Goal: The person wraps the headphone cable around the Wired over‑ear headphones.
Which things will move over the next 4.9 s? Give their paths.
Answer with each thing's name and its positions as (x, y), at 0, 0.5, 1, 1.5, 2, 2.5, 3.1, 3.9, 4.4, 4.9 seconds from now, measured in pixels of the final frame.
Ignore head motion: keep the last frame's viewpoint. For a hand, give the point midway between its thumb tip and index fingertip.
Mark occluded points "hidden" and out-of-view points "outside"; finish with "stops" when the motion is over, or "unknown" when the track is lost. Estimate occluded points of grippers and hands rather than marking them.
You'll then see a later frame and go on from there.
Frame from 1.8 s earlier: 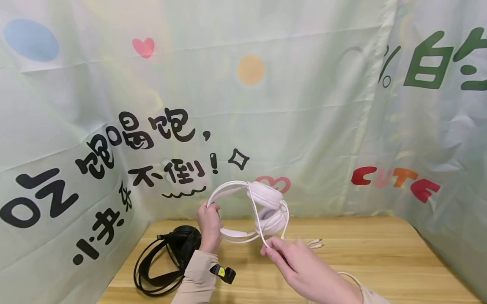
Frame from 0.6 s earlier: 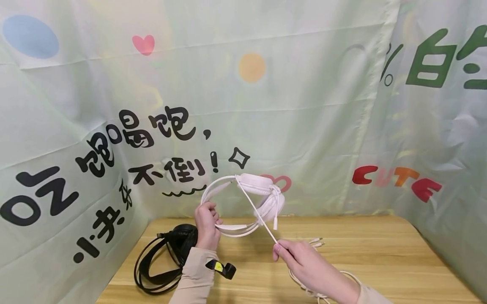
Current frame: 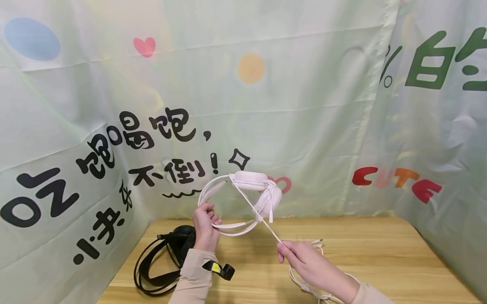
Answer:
white wired over-ear headphones: (246, 203) (244, 201) (244, 199) (243, 202) (242, 204) (241, 205) (248, 214) (263, 232) (266, 240) (268, 249)
left hand: (214, 208) (213, 210) (214, 211) (213, 213) (210, 213) (207, 213) (210, 213) (224, 219) (229, 222) (233, 225)
right hand: (284, 257) (287, 261) (285, 261) (291, 260) (296, 260) (303, 254) (310, 242) (307, 232) (306, 227) (310, 223)

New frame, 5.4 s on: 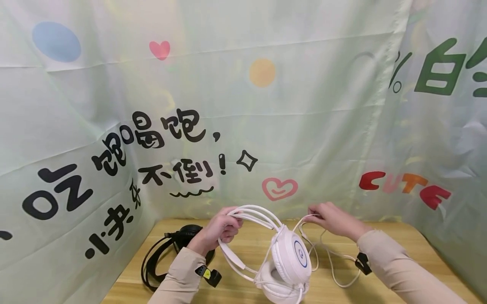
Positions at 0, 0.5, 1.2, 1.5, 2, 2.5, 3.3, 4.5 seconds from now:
white wired over-ear headphones: (274, 256) (269, 257) (265, 249) (264, 244) (262, 237) (264, 237) (261, 230) (260, 208)
left hand: (243, 227) (247, 228) (245, 221) (245, 218) (244, 215) (248, 216) (241, 208) (231, 198)
right hand: (312, 223) (317, 221) (315, 213) (314, 211) (312, 210) (309, 208) (311, 218) (301, 221)

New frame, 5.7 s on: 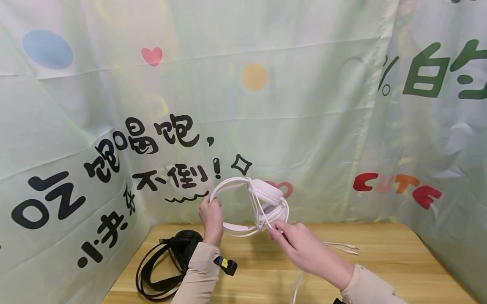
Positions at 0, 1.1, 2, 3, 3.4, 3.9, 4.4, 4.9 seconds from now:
white wired over-ear headphones: (255, 207) (255, 202) (256, 199) (252, 194) (251, 196) (250, 199) (255, 208) (261, 225)
right hand: (276, 237) (269, 253) (276, 252) (285, 254) (290, 256) (298, 254) (303, 252) (304, 248)

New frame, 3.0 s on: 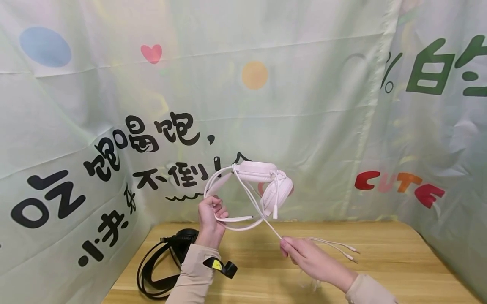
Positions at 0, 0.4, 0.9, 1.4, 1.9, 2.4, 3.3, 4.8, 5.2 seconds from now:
white wired over-ear headphones: (253, 193) (252, 195) (252, 198) (256, 207) (263, 224) (268, 239) (272, 254) (262, 248) (254, 242)
left hand: (220, 203) (218, 204) (216, 205) (218, 206) (225, 209) (232, 215) (243, 224) stops
right hand: (287, 253) (292, 255) (300, 254) (305, 251) (305, 248) (306, 247) (310, 243) (312, 227) (316, 221)

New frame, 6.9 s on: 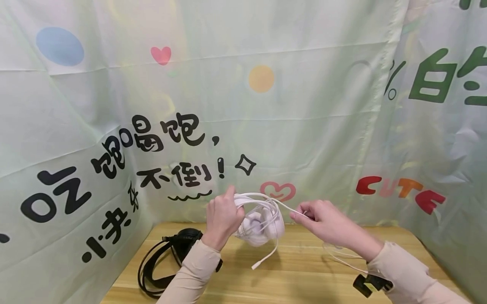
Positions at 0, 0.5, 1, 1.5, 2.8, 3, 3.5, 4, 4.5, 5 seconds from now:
white wired over-ear headphones: (256, 221) (255, 218) (254, 214) (253, 211) (257, 207) (258, 206) (258, 204) (257, 198) (256, 195) (255, 191)
left hand: (238, 206) (235, 203) (229, 199) (227, 199) (225, 201) (226, 203) (228, 204) (228, 201) stops
right hand: (299, 221) (293, 223) (290, 233) (286, 238) (282, 245) (281, 245) (279, 244) (280, 244) (278, 249) (277, 261)

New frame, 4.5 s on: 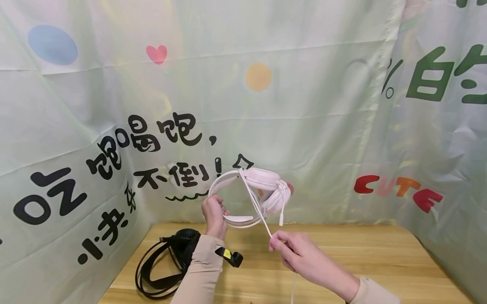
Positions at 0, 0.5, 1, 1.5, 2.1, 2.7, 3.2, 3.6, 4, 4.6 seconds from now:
white wired over-ear headphones: (253, 195) (252, 191) (249, 185) (254, 188) (259, 204) (263, 227) (267, 235) (271, 242) (271, 249) (274, 260)
left hand: (223, 201) (222, 201) (220, 197) (223, 196) (225, 210) (228, 227) (229, 231) (232, 232) (232, 233) (241, 235)
right hand: (275, 250) (274, 261) (282, 267) (286, 265) (297, 256) (302, 255) unknown

